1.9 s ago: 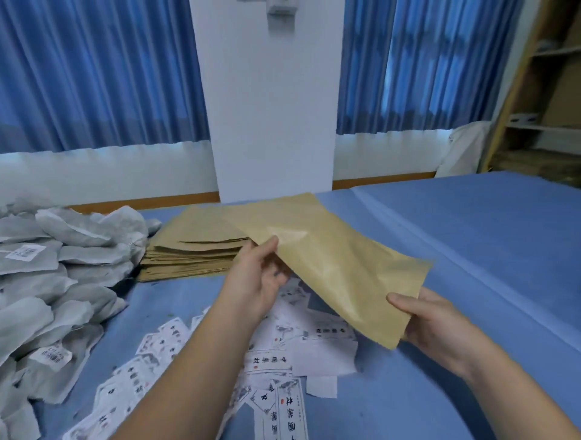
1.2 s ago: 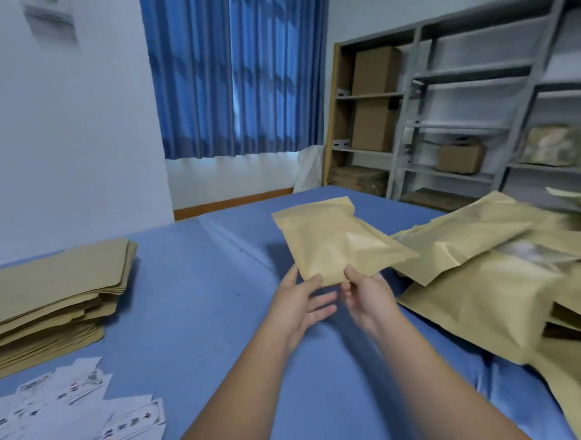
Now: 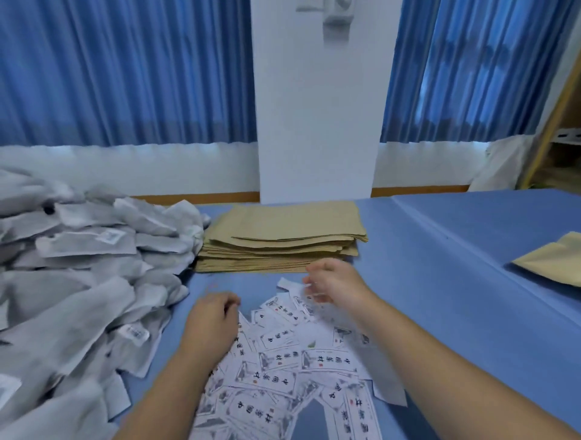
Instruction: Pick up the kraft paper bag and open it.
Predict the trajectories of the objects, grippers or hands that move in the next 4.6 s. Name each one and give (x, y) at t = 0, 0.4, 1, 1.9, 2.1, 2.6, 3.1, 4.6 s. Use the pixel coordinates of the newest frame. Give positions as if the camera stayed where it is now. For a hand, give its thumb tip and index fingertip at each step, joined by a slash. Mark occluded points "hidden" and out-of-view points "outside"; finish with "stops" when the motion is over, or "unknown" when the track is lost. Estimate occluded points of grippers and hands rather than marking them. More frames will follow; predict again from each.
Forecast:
kraft paper bag: (295, 220) (295, 220) (299, 219) (296, 249) (297, 245) (293, 245) (293, 242) (270, 248)
left hand: (234, 302)/(243, 300) (235, 296)/(244, 292) (244, 283)/(249, 276) (221, 271)/(236, 277) (230, 268)/(245, 269) (243, 265)/(255, 266) (243, 274)/(259, 269) (215, 292)/(225, 275)
right hand: (309, 275)/(305, 272) (289, 246)/(296, 210) (275, 232)/(276, 238) (221, 298)/(225, 282) (232, 285)/(228, 274) (245, 274)/(246, 273) (252, 271)/(251, 273) (213, 292)/(218, 283)

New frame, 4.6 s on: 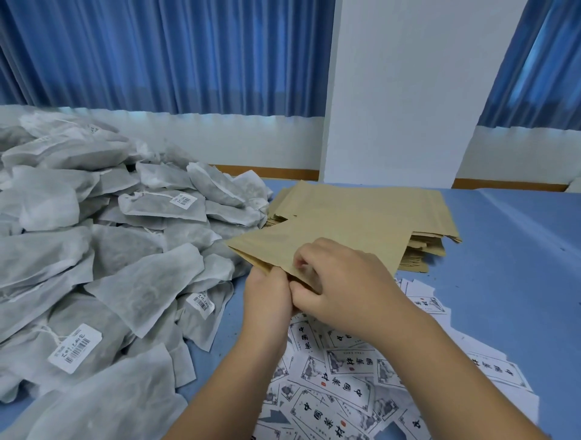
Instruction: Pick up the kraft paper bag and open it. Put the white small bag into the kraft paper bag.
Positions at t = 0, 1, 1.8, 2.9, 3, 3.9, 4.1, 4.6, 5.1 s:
kraft paper bag: (331, 231) (337, 226) (351, 226) (359, 220) (361, 220) (398, 231) (388, 224) (374, 219) (383, 209)
small white sachet: (148, 286) (148, 286) (148, 286) (215, 237) (253, 238) (343, 269) (324, 250) (342, 266) hidden
left hand: (285, 276)/(297, 259) (278, 259)/(287, 263) (275, 258)/(254, 244) (196, 256)/(219, 210) (235, 257)/(253, 204) (341, 288)/(355, 249) (310, 265)/(304, 232) (337, 274)/(326, 254) (348, 278)/(351, 269)
right hand: (289, 279)/(293, 269) (326, 251)/(308, 246) (342, 246)/(315, 234) (345, 245)/(316, 232) (345, 245)/(317, 233) (358, 236)/(334, 225) (363, 233)/(341, 223) (356, 240)/(333, 233) (356, 237)/(326, 228)

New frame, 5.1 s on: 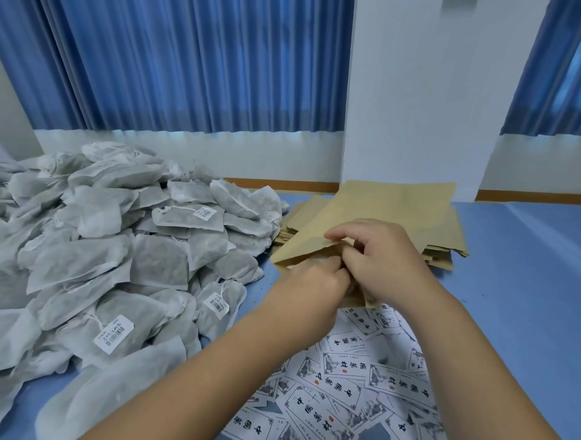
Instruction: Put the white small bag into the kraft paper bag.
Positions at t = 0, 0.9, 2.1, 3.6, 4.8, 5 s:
kraft paper bag: (372, 222) (352, 225) (352, 231) (354, 233) (367, 223) (380, 219)
small white sachet: (188, 217) (188, 217) (188, 217) (251, 235) hidden hidden
left hand: (341, 285)/(345, 278) (328, 292)/(338, 271) (229, 255)/(223, 209) (257, 262)/(257, 214) (328, 283)/(322, 265) (355, 263)/(356, 248)
right hand: (348, 247)/(321, 239) (337, 238)/(322, 239) (343, 242)/(329, 240) (337, 243)/(328, 242) (339, 231)/(324, 225) (349, 225)/(336, 216)

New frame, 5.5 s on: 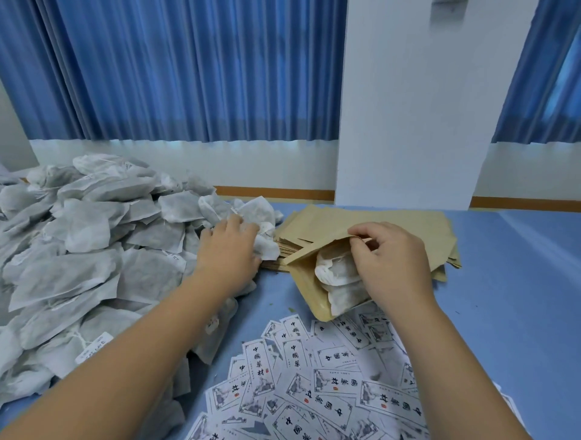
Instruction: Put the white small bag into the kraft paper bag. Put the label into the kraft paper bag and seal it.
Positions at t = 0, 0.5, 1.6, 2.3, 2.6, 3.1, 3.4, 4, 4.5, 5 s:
kraft paper bag: (368, 243) (368, 244) (377, 241) (382, 242) (353, 252) (336, 245) (361, 243) (365, 244) (346, 255) (352, 256)
small white sachet: (261, 245) (241, 243) (356, 269) (351, 271) (348, 272) (328, 257) (334, 250) (333, 252) (332, 254) (349, 257)
left hand: (259, 252)/(252, 230) (244, 250)/(236, 260) (367, 281)/(354, 293) (360, 273)/(364, 271) (328, 257)/(327, 239) (315, 233)/(326, 242) (328, 235)/(344, 228) (339, 241)/(353, 234) (317, 238)/(331, 230) (328, 252)/(316, 229)
right hand: (357, 239)/(345, 231) (358, 239)/(346, 234) (354, 244)/(341, 238) (355, 238)/(343, 230) (363, 228)/(353, 220) (352, 229)/(337, 214) (346, 292)/(340, 300) (338, 269)/(341, 258) (348, 257)/(357, 195) (394, 255)/(363, 227)

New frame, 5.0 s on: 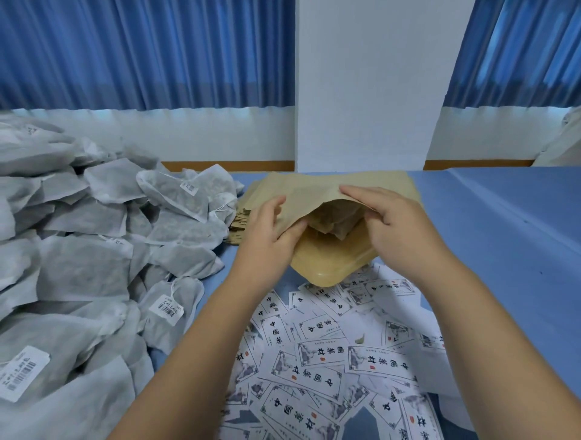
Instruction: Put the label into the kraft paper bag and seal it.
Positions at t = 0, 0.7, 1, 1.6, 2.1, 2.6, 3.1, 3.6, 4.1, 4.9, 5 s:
kraft paper bag: (329, 220) (336, 217) (336, 217) (338, 214) (333, 208) (319, 221) (302, 315) (302, 319) (301, 316) (308, 320) (306, 316)
small white sachet: (334, 219) (336, 220) (337, 219) (338, 219) (328, 222) (315, 225) hidden hidden hidden hidden hidden
printed paper label: (319, 327) (322, 330) (320, 318) (350, 255) (333, 257) (314, 259) (294, 394) hidden hidden hidden hidden
left hand: (303, 218)/(287, 194) (335, 329)/(318, 310) (306, 312)/(314, 315) (302, 303)/(318, 290) (333, 247)/(327, 250) (284, 256)/(274, 202) (221, 383)/(283, 300) outside/(304, 370) outside/(310, 370) (228, 406)/(244, 404) (220, 396)/(233, 399)
right hand: (374, 214)/(339, 187) (378, 214)/(347, 186) (380, 212)/(348, 185) (380, 213)/(345, 187) (376, 214)/(340, 188) (369, 212)/(329, 182) (344, 348)/(308, 306) (338, 435)/(310, 370) outside/(345, 437) (376, 396)/(372, 388) (378, 405)/(372, 385)

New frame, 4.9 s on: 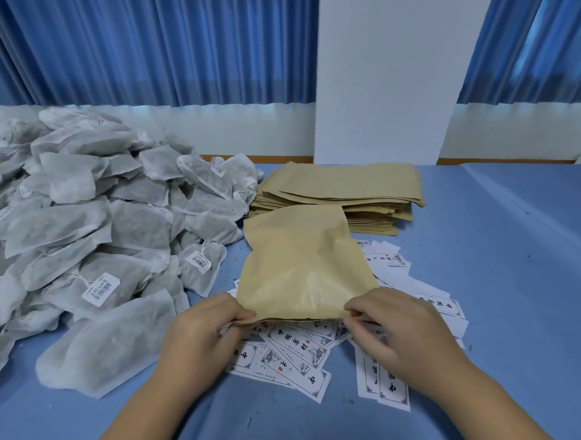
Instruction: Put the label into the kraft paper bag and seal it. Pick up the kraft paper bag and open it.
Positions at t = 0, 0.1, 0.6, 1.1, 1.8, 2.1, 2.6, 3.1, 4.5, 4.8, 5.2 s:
kraft paper bag: (304, 265) (304, 263) (305, 267) (305, 271) (305, 269) (308, 267) (313, 266) (316, 273) outside outside outside
left hand: (242, 320)/(254, 322) (237, 319)/(247, 318) (240, 313)/(248, 314) (249, 322)/(259, 318) (269, 329)/(267, 335) (296, 329)/(294, 332) (308, 319)/(304, 329) (282, 315)/(306, 300) outside outside (432, 228)/(445, 225)
right hand: (350, 317)/(349, 316) (351, 325)/(349, 314) (372, 312)/(361, 310) (362, 310)/(353, 316) (339, 327)/(333, 328) (355, 325)/(345, 337) (327, 327)/(338, 335) (345, 313)/(332, 278) outside outside (551, 249)/(548, 248)

